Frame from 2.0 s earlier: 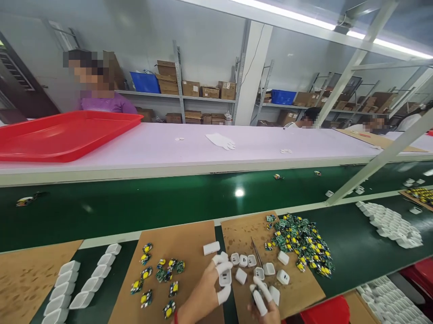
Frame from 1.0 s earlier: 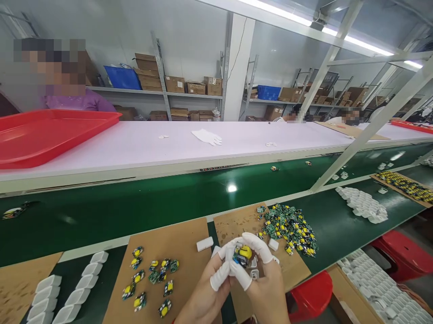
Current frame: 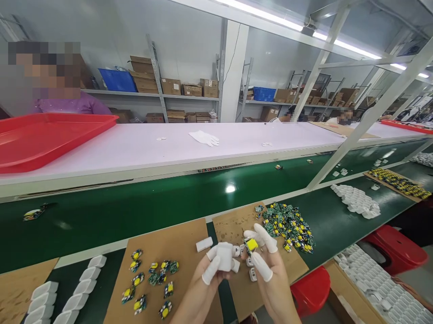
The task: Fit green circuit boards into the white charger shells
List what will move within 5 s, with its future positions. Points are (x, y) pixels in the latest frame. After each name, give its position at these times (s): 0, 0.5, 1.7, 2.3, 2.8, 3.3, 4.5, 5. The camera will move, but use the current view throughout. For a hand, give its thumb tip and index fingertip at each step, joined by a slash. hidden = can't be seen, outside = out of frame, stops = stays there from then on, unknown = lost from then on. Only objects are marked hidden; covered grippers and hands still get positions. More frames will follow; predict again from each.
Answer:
white charger shell: (225, 257) (228, 276) (227, 295) (224, 302) (225, 293) (224, 295) (224, 304) (226, 300)
green circuit board: (251, 246) (251, 275) (233, 301) (234, 312) (232, 295) (233, 297) (235, 313) (236, 299)
left hand: (220, 252)/(228, 245) (229, 290)/(230, 262) (234, 310)/(237, 274) (240, 323)/(237, 282) outside/(236, 274) (242, 322)/(237, 272) outside/(240, 277) outside/(242, 276)
right hand: (252, 251)/(255, 228) (254, 285)/(251, 253) outside/(239, 300) (249, 323)/(235, 319) (241, 313)/(239, 279) (241, 313)/(237, 291) (247, 316)/(233, 291) (247, 298)/(240, 281)

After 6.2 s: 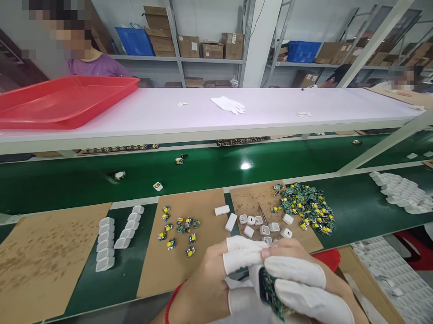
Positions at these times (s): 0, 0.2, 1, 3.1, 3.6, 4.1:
white charger shell: (256, 280) (257, 281) (247, 241) (202, 174) stops
green circuit board: (271, 293) (272, 295) (247, 242) (202, 173) stops
white charger shell: (222, 210) (222, 210) (222, 210) (224, 208) (228, 221) (233, 235)
left hand: (269, 306)/(276, 257) (268, 309)/(275, 259) (243, 245)/(247, 229) (222, 218)/(226, 211) unknown
right hand: (286, 300)/(275, 272) (274, 309)/(262, 264) (244, 246)/(243, 218) (238, 237)/(239, 233) unknown

